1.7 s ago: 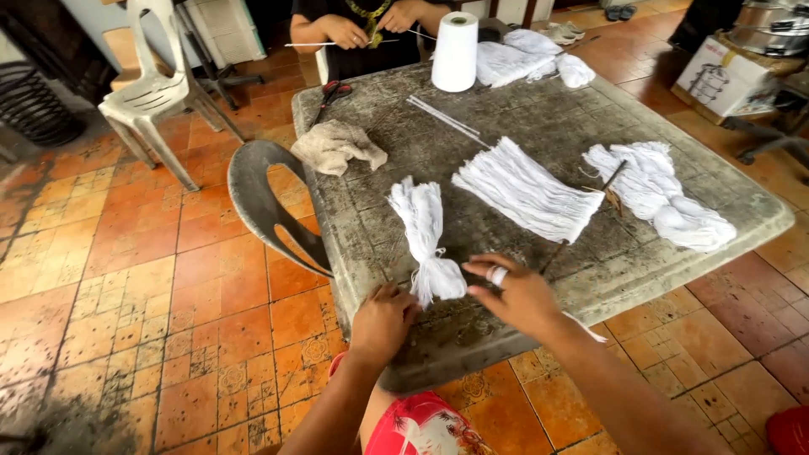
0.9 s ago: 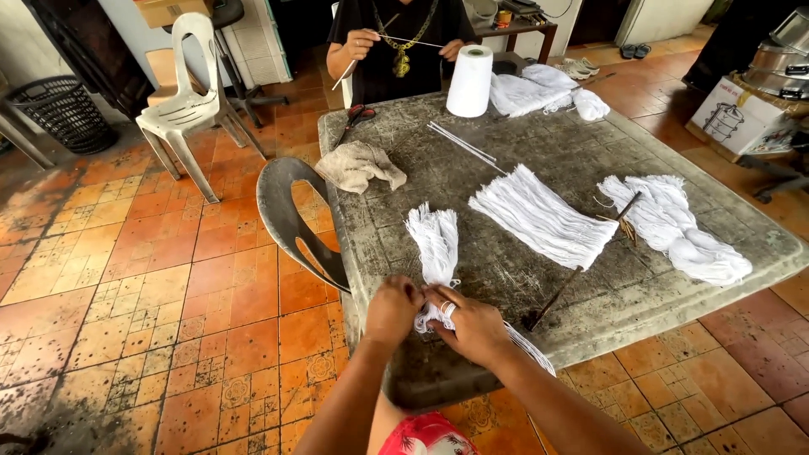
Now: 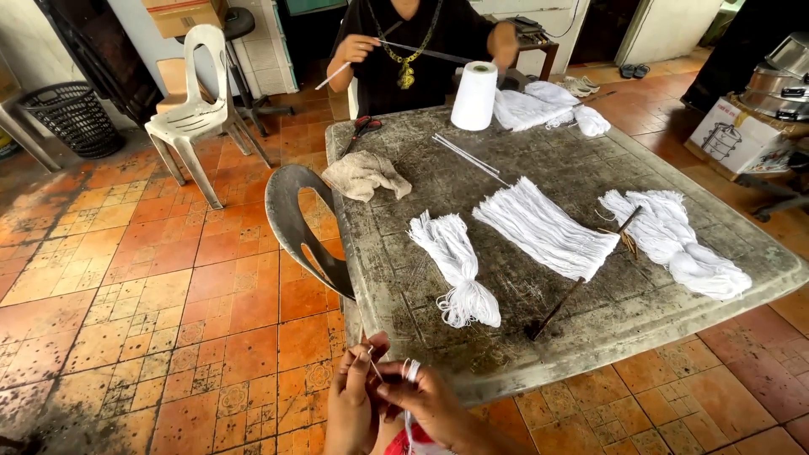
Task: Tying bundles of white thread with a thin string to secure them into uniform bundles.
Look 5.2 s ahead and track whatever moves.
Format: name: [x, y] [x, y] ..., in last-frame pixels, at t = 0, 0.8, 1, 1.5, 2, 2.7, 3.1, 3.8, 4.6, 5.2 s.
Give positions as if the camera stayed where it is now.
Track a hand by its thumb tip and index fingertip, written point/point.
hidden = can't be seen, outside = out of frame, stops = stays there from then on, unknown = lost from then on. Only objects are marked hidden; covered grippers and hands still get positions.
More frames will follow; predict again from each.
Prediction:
small bunch of knotted white threads: [410, 379] [463, 379] [510, 373] [539, 358] [537, 354] [556, 354] [485, 380] [457, 394] [485, 383] [475, 377]
single white thread strand: [374, 363] [438, 360] [457, 336] [447, 330] [450, 329] [460, 320] [423, 353] [404, 371] [433, 372] [434, 374]
left hand: [363, 353]/[379, 344] [429, 368]/[437, 370] [399, 335]/[405, 342] [372, 313]/[373, 310] [378, 323]/[377, 323] [388, 328]/[374, 310] [427, 355]/[447, 339] [445, 397]/[445, 396] [429, 383]/[426, 376] [431, 378]/[430, 381]
right hand: [381, 393]/[373, 375] [453, 354]/[446, 358] [508, 319]/[503, 323] [525, 311]/[520, 313] [527, 310]/[521, 312] [554, 309]/[544, 311] [452, 380]/[458, 365] [445, 375]/[439, 389] [444, 379]/[444, 364] [451, 370]/[446, 373]

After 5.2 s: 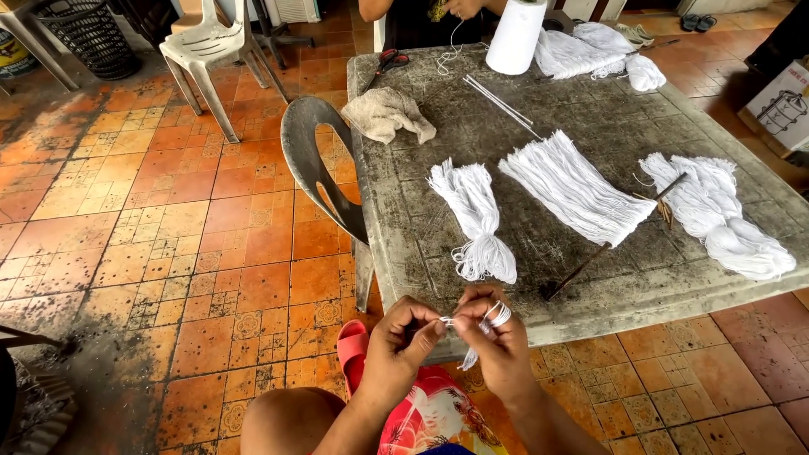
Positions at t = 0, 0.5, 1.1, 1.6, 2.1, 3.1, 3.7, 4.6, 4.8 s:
small bunch of knotted white threads: [487, 329] [459, 356] [542, 264] [553, 301] [477, 298] [526, 313] [562, 331] [583, 335] [615, 304]
single white thread strand: hidden hidden hidden [198, 252] [438, 259] [480, 275] [493, 301] [497, 282] [477, 276]
left hand: [442, 325]/[441, 327] [457, 330]/[458, 330] [457, 246]/[447, 247] [165, 241]/[177, 239] [411, 240]/[427, 246] [458, 351]/[483, 351] [420, 317]/[413, 314] [394, 285]/[389, 287] [367, 283]/[363, 282]
right hand: [463, 319]/[458, 321] [440, 395]/[433, 328] [500, 266]/[525, 222] [469, 276]/[487, 232] [451, 280]/[446, 278] [543, 268]/[533, 260] [583, 288]/[576, 276] [605, 289]/[608, 270] [574, 279]/[595, 264]

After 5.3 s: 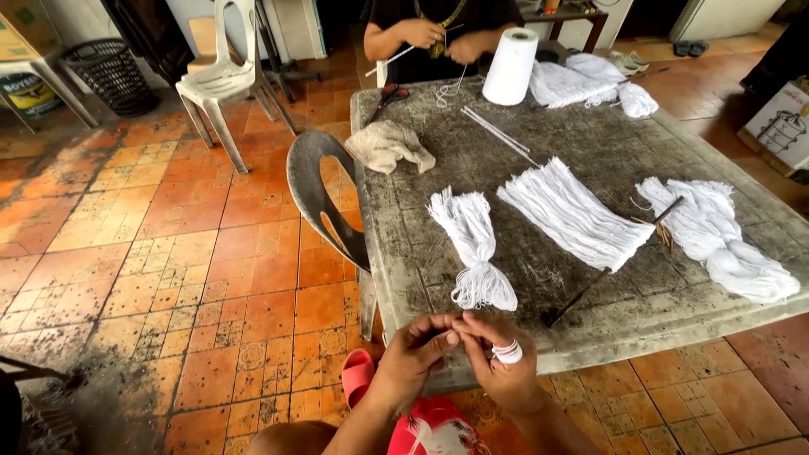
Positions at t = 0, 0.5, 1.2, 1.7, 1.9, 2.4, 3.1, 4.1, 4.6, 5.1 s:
small bunch of knotted white threads: [508, 353] [461, 387] [503, 340] [486, 358] [491, 361] [572, 282] [556, 319] [536, 347] stops
single white thread strand: [455, 331] [475, 373] [458, 329] [446, 333] hidden hidden hidden hidden hidden hidden
single white thread strand: hidden hidden hidden hidden hidden hidden [156, 303] [471, 330] [466, 338] [472, 320]
left hand: [456, 334]/[463, 324] [466, 365]/[470, 366] [454, 333]/[454, 337] [466, 330]/[469, 334] [480, 342]/[479, 347] [453, 268]/[450, 269] [106, 312]/[123, 302] [374, 312]/[378, 309] [389, 369]/[387, 361] [411, 304]/[412, 306]
right hand: [460, 335]/[468, 313] [452, 351]/[447, 356] [468, 335]/[471, 322] [490, 351]/[459, 291] [473, 371]/[487, 342] [537, 277]/[536, 262] [478, 300]/[476, 267] [546, 301]/[539, 299] stops

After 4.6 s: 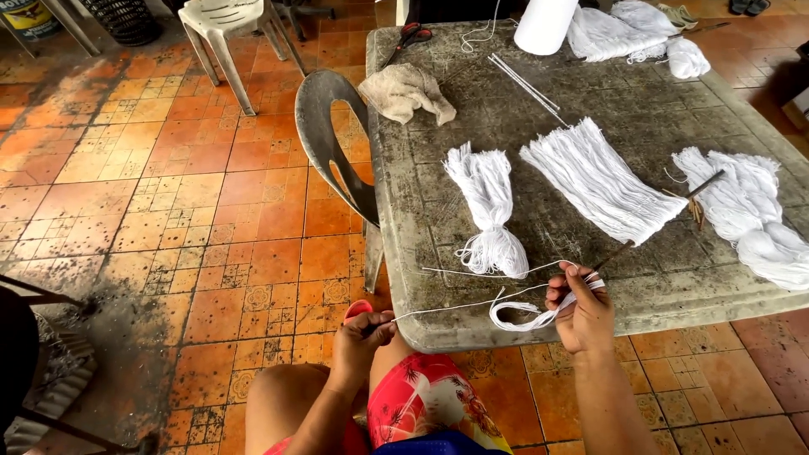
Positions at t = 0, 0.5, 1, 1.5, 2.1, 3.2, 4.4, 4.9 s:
small bunch of knotted white threads: [547, 316] [548, 316] [580, 318] [526, 310] [479, 338] [499, 331] hidden [519, 305]
single white thread strand: [474, 303] [483, 286] [496, 260] [472, 300] [471, 285] [454, 301] hidden hidden
left hand: [392, 327]/[391, 319] [421, 265]/[421, 267] [386, 260]/[384, 257] [485, 311]/[487, 285] [469, 298]/[470, 296] [481, 305]/[480, 299] [452, 268]/[456, 262] [469, 240]/[468, 243]
right hand: [570, 271]/[563, 266] [567, 269]/[559, 266] [600, 266]/[591, 264] [487, 303]/[483, 290] [477, 303]/[472, 299] [496, 344]/[484, 346] [496, 379]/[503, 386] [492, 261]/[522, 214]

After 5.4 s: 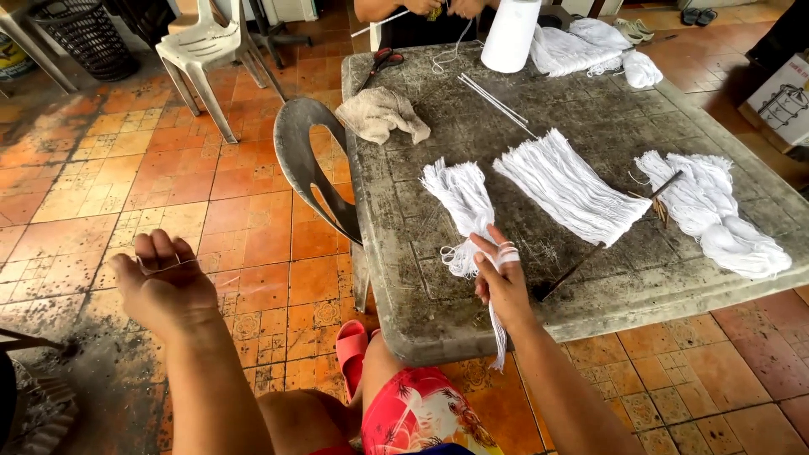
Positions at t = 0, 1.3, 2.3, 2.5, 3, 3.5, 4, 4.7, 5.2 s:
small bunch of knotted white threads: [496, 310] [518, 330] [544, 321] [540, 297] [489, 322] [461, 341] [491, 313] [483, 330] [515, 264]
single white thread strand: [164, 265] [460, 307] [458, 267] [432, 290] [450, 302] [449, 293] [458, 296] hidden hidden
left hand: [127, 256]/[151, 246] [377, 320]/[373, 313] [366, 264]/[362, 262] [360, 271]/[363, 273] [447, 307]/[450, 303] [443, 297]/[445, 295] [454, 304]/[454, 307] [472, 329]/[476, 326] [442, 250]/[437, 247]
right hand: [480, 255]/[487, 229] [545, 276]/[535, 272] [557, 281]/[551, 279] [503, 289]/[506, 285] [464, 306]/[461, 298] [458, 306]/[457, 306] [468, 303]/[466, 297] [463, 339]/[481, 272] [489, 274]/[498, 228]

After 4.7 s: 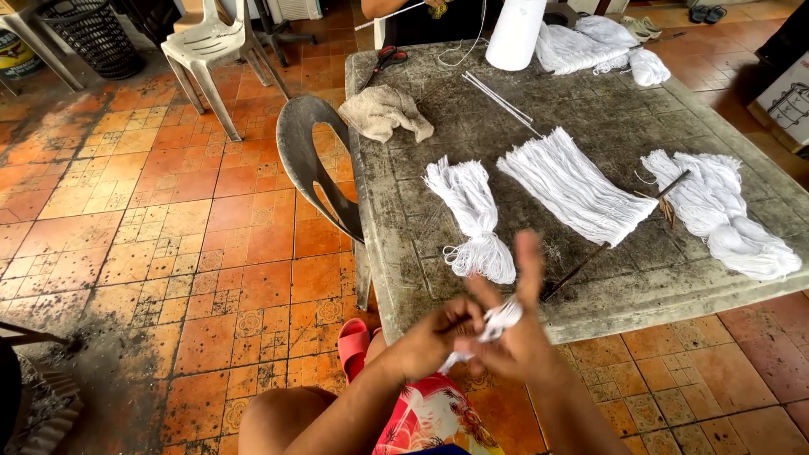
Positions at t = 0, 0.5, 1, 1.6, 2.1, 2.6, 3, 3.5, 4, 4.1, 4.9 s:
small bunch of knotted white threads: [487, 331] [520, 265] [494, 269] [466, 323] [454, 322] [506, 309] [526, 309] [524, 308] [570, 314] [591, 311] [485, 326]
single white thread strand: hidden hidden [239, 228] [433, 278] [439, 266] [440, 272] [449, 276] [451, 280] [499, 276] [502, 277] [465, 304]
left hand: [475, 330]/[480, 327] [446, 250]/[441, 246] [250, 215]/[257, 230] [433, 281]/[435, 276] [437, 280]/[435, 270] [403, 284]/[401, 283] [386, 274]/[387, 273] [403, 292]/[400, 291] [401, 286]/[399, 289] [405, 291]/[400, 288] [461, 312]/[462, 314]
right hand: [467, 340]/[485, 272] [493, 274]/[502, 227] [455, 289]/[472, 237] [438, 293]/[437, 287] [444, 277]/[444, 281] [539, 252]/[532, 263] [559, 261]/[549, 271] [553, 260]/[545, 270] [591, 264]/[590, 263] [592, 261]/[596, 264] [478, 295]/[472, 301]

